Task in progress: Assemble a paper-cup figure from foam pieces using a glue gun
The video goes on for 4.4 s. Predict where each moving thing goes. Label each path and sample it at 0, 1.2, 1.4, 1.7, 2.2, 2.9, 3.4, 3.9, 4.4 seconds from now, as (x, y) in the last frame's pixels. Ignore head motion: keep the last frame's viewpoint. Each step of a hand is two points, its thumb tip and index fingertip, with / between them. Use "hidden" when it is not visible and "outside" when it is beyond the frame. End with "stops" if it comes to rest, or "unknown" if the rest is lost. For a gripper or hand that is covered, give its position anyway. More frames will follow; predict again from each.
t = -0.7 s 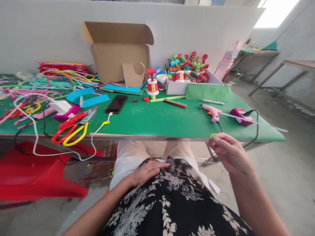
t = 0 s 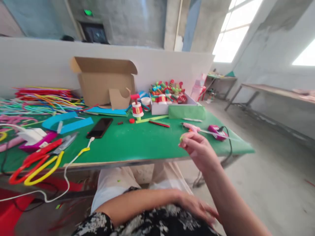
small light-green circle: (181, 139) (144, 115) (143, 114) (142, 115) (150, 135) stops
small light-green circle: hidden hidden hidden (143, 118) (163, 132) stops
white pen: (192, 120) (192, 120) (192, 120) (192, 120) (192, 120) (192, 120) (192, 120) (190, 119) (184, 116)
left hand: (217, 218)/(218, 228) (145, 115)/(143, 119) (143, 113)/(143, 116) (144, 113)/(142, 117) (151, 132)/(152, 132) (139, 134)/(149, 139) stops
right hand: (182, 138)/(185, 139) (143, 114)/(145, 118) (143, 114)/(145, 120) (140, 114)/(143, 121) (163, 130)/(163, 133) (170, 133)/(167, 136) (195, 128)/(197, 132) (193, 116)/(189, 118) (179, 108)/(179, 103)

